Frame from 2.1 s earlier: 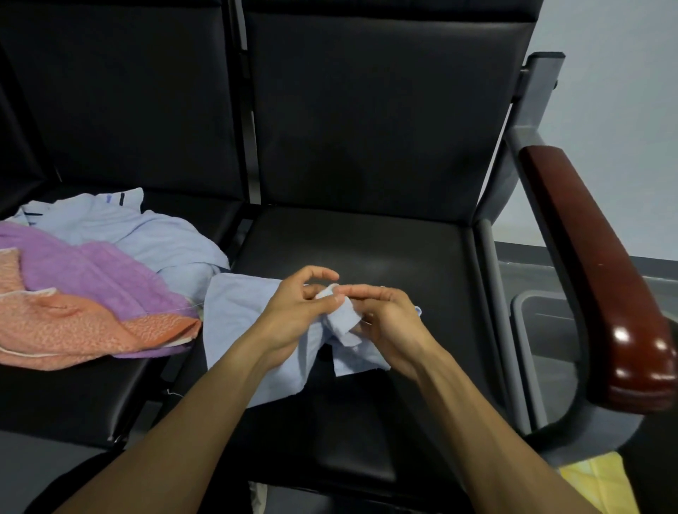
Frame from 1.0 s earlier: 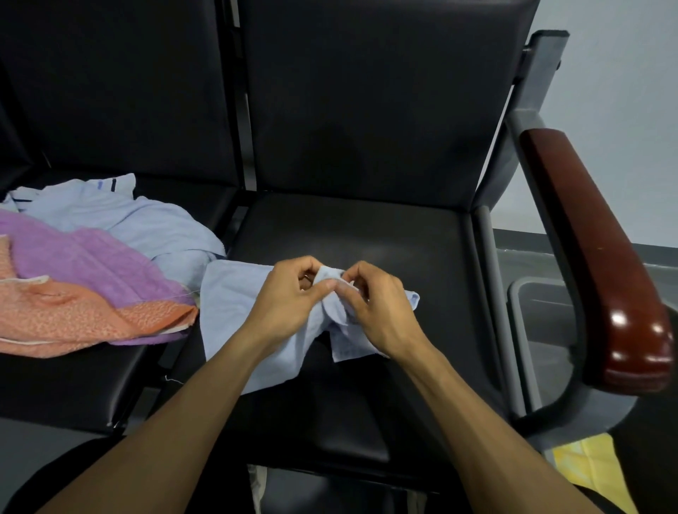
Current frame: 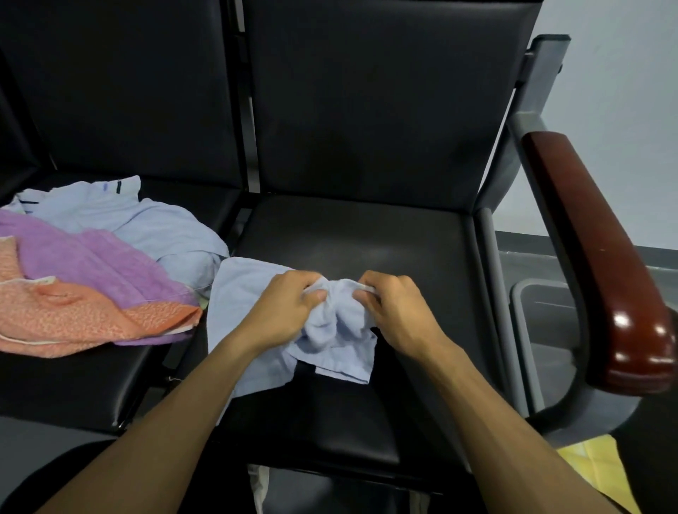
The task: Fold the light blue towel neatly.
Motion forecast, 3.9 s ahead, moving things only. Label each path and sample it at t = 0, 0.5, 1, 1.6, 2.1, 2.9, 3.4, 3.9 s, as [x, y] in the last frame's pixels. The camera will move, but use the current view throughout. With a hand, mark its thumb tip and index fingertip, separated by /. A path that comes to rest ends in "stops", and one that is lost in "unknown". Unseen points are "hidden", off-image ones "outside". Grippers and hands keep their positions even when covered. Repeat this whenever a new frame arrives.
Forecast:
light blue towel: [312, 329] [311, 325] [312, 326] [301, 322] [297, 331] [316, 307] [353, 273] [348, 327]
left hand: [318, 290]/[311, 307] [314, 278]/[330, 254] [305, 288]/[314, 291] [265, 262]/[265, 264] [214, 284]/[219, 288] [206, 220]/[212, 224] outside outside
right hand: [361, 290]/[364, 300] [353, 285]/[351, 294] [369, 313]/[383, 318] [375, 299]/[383, 309] [428, 334]/[431, 329] [476, 284]/[488, 294] outside unknown

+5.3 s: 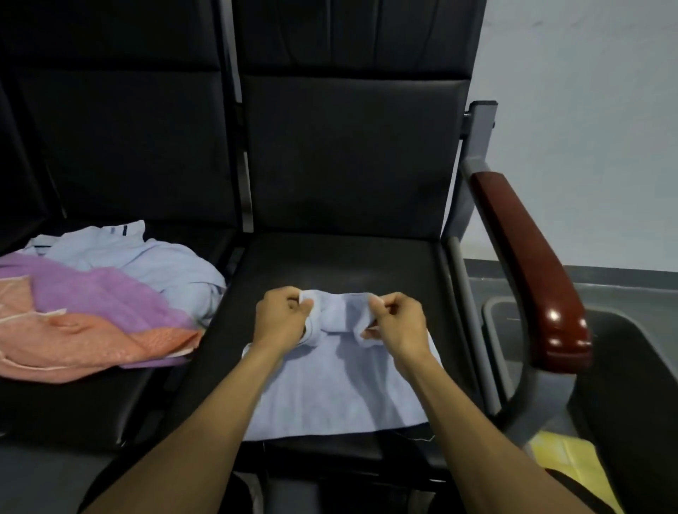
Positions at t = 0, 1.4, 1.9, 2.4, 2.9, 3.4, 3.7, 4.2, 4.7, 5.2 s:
light blue towel: [339, 371] [336, 378] [341, 381] [346, 385] [333, 372] [321, 355] [329, 345] [337, 233] [346, 411] [337, 390]
left hand: [306, 301]/[305, 311] [330, 344]/[321, 335] [337, 360]/[325, 348] [341, 373]/[331, 359] [275, 325]/[274, 319] [278, 279]/[284, 280] [287, 257]/[295, 260] [223, 110]/[254, 125] [243, 140]/[245, 178] [288, 278]/[294, 293]
right hand: [375, 301]/[373, 312] [371, 313]/[349, 294] [353, 327]/[346, 311] [335, 342]/[328, 320] [358, 306]/[361, 309] [356, 287]/[361, 285] [380, 269]/[387, 276] [453, 70]/[478, 104] [525, 101]/[525, 134] [386, 277]/[396, 294]

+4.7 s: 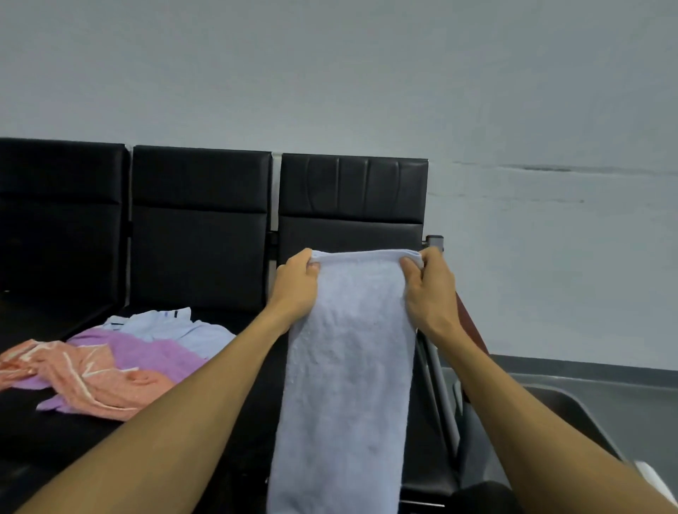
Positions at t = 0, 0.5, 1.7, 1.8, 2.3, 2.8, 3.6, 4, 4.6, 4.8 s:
light blue towel: [347, 382] [338, 420] [338, 437] [338, 438] [345, 412] [343, 405] [335, 404] [338, 410] [339, 382] [346, 377]
left hand: [308, 263]/[309, 277] [306, 342]/[309, 354] [316, 402]/[330, 383] [316, 406]/[330, 390] [320, 394]/[328, 375] [326, 402]/[327, 375] [330, 399]/[323, 374] [328, 380]/[319, 361] [321, 370]/[322, 357] [332, 391]/[333, 375]
right hand: [408, 255]/[411, 265] [371, 341]/[377, 353] [363, 400]/[366, 381] [359, 401]/[361, 391] [366, 391]/[353, 372] [365, 400]/[366, 379] [333, 399]/[341, 378] [358, 387]/[359, 374] [354, 366]/[354, 354] [338, 396]/[338, 378]

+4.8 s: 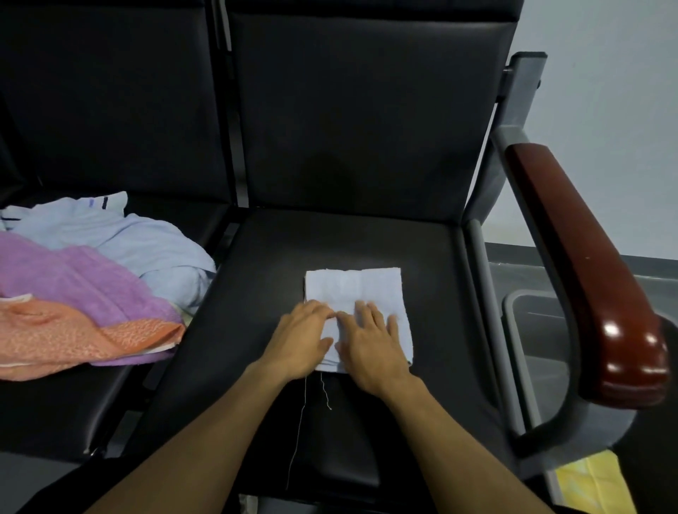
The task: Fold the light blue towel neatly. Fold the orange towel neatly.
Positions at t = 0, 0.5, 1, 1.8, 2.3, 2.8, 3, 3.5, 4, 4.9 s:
light blue towel: [355, 309] [360, 259] stops
orange towel with white trim: [55, 335] [55, 335] [55, 335] outside [142, 335] [190, 321] [185, 320] [183, 321] [185, 329] [200, 337]
left hand: [333, 330]/[335, 303] [327, 282]/[341, 247] [205, 317]/[212, 297] [194, 266]/[193, 273] [320, 324]/[333, 320] [307, 318]/[314, 309] [316, 319]/[317, 308] [292, 314]/[300, 305] [300, 308]/[293, 297] [331, 291]/[319, 303]
right hand: [341, 338]/[343, 309] [348, 280]/[353, 250] [232, 305]/[231, 290] [229, 262]/[216, 276] [341, 353]/[348, 326] [376, 323]/[370, 322] [313, 320]/[321, 318] [322, 298]/[340, 332] [359, 294]/[346, 296] [391, 283]/[389, 283]

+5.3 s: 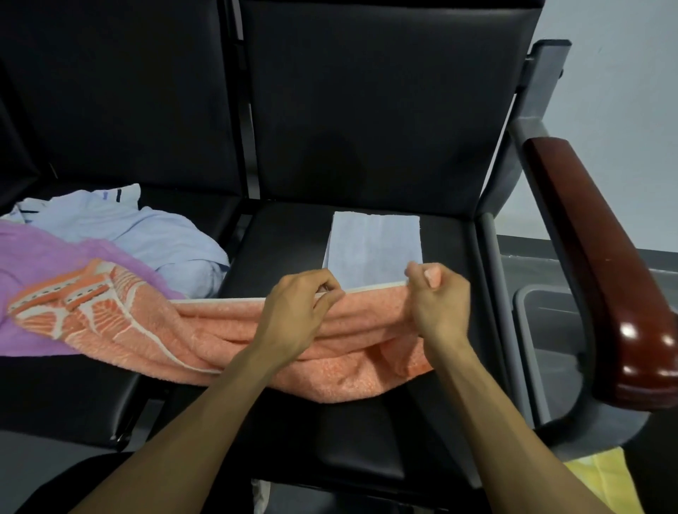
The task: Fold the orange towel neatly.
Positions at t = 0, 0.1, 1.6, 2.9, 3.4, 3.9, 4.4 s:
orange towel with white trim: [228, 337] [237, 337] [365, 337] [357, 347] [357, 348] [370, 338] [369, 344]
left hand: [341, 290]/[339, 298] [344, 292]/[341, 299] [347, 295]/[341, 298] [330, 283]/[338, 287] [333, 284]/[341, 284] [338, 286]/[328, 288] [337, 275]/[332, 282]
right hand: [411, 262]/[407, 280] [402, 261]/[404, 266] [405, 270]/[398, 275] [341, 296]/[349, 270] [352, 286]/[357, 284] [393, 265]/[401, 265] [379, 273]/[376, 281]

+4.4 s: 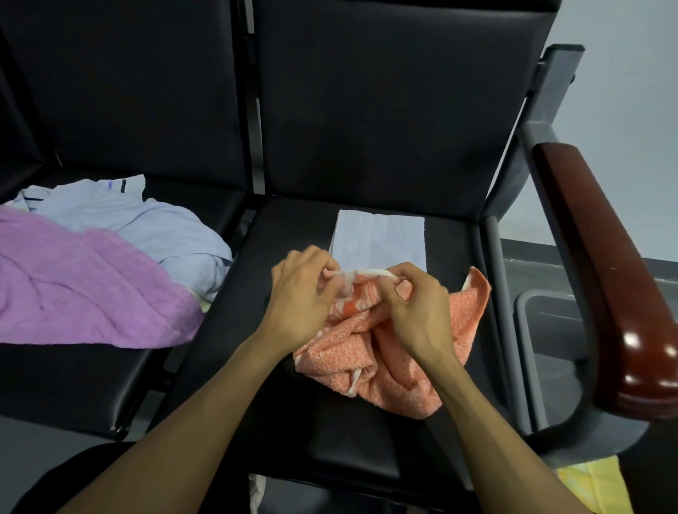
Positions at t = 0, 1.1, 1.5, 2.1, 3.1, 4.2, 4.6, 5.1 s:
orange towel with white trim: [371, 344] [369, 355] [370, 353] [353, 365] [341, 366] [342, 364] [342, 361] [348, 352]
left hand: [342, 275]/[337, 281] [350, 274]/[361, 283] [364, 291]/[366, 296] [244, 298]/[261, 298] [218, 300]/[227, 298] [233, 295]/[235, 289] [226, 291]/[230, 290] [211, 276]/[217, 274]
right hand: [383, 274]/[380, 281] [357, 282]/[368, 297] [353, 287]/[367, 300] [419, 329]/[419, 331] [435, 343]/[441, 353] [426, 348]/[458, 362] [431, 345]/[448, 345] [470, 321]/[478, 318]

